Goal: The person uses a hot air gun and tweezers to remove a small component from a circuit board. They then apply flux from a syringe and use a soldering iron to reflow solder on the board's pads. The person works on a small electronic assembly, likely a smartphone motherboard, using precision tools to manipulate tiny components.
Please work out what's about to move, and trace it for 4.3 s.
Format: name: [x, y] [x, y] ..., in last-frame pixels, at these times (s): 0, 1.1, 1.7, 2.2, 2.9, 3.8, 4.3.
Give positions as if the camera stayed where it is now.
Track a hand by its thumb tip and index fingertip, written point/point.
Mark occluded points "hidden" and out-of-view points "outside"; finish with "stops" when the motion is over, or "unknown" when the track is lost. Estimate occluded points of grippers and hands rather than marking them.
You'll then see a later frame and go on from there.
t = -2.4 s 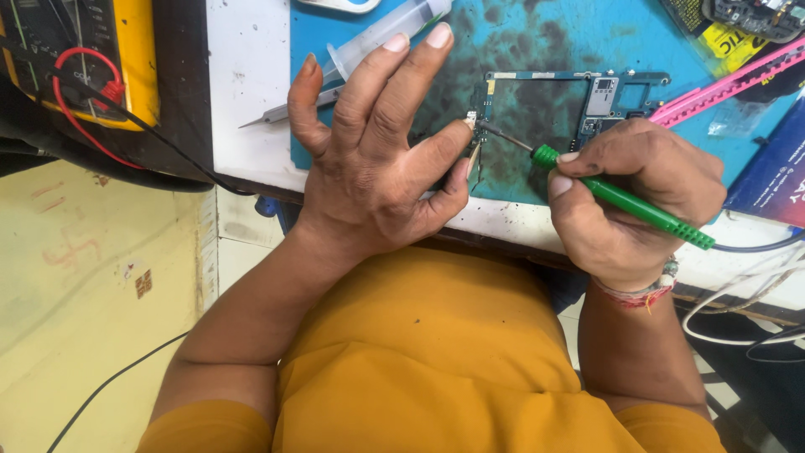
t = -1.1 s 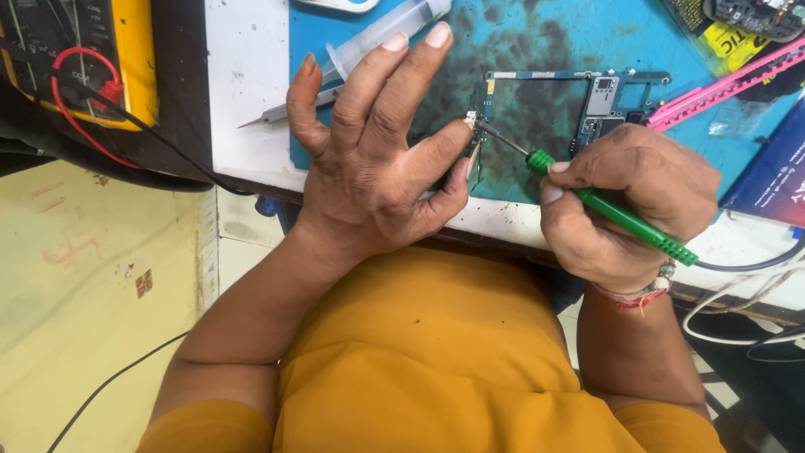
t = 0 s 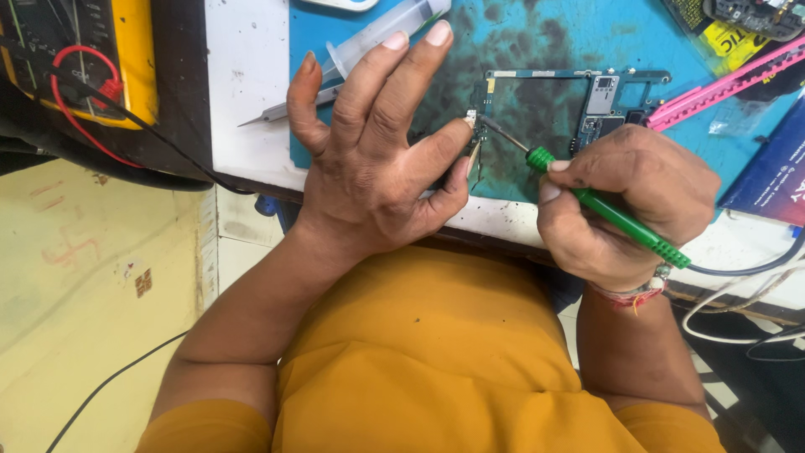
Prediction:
green soldering iron: [587, 198] [584, 198] [583, 203] [581, 199] [599, 186] [587, 193] [585, 194]
right hand: [555, 170]/[575, 171] [553, 170]/[572, 171] [554, 173]/[570, 172] [552, 172]/[571, 173] [568, 162]/[593, 152] [548, 156]/[576, 172] [545, 155]/[570, 171]

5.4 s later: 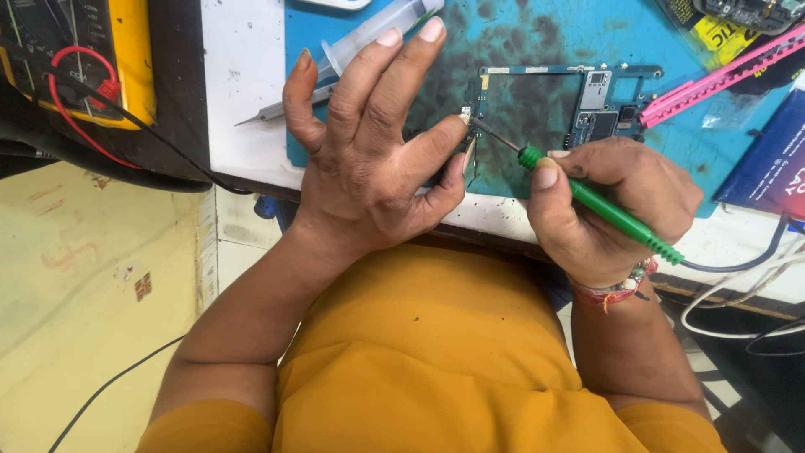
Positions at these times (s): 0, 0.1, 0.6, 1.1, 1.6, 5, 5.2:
green soldering iron: [580, 193] [583, 189] [583, 191] [604, 252] hidden hidden hidden
left hand: [446, 155]/[452, 134] [444, 157]/[450, 133] [447, 156]/[456, 129] [454, 156]/[455, 129] [450, 155]/[451, 128] [477, 331]/[482, 314] [441, 314]/[428, 307]
right hand: [547, 153]/[572, 171] [542, 150]/[572, 168] [547, 152]/[573, 170] [584, 212]/[607, 224] outside unknown

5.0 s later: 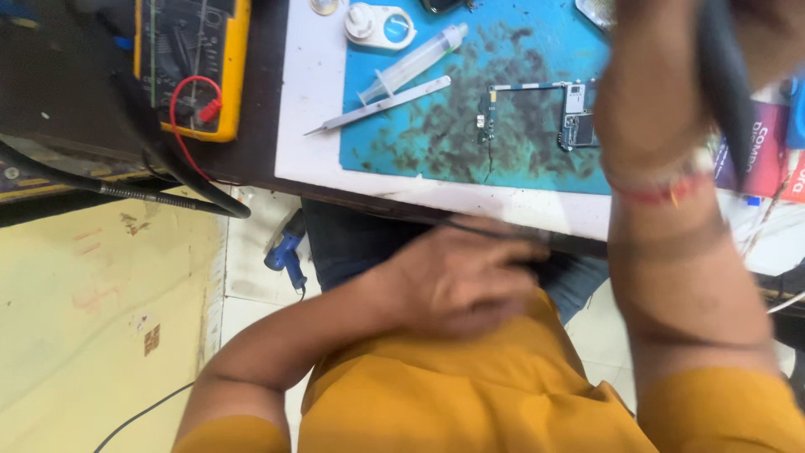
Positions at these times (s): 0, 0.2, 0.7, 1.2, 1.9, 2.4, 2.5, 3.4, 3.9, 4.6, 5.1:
grey soldering iron: hidden [667, 122] [551, 214] [542, 212] stops
left hand: [507, 303]/[511, 286] [478, 280]/[466, 276] [459, 163]/[461, 134] [459, 161]/[464, 134] [460, 159]/[462, 135] [461, 159]/[461, 135] [459, 160]/[462, 135] outside/[533, 430] outside/[537, 452] [458, 159]/[464, 132] [459, 154]/[470, 127]

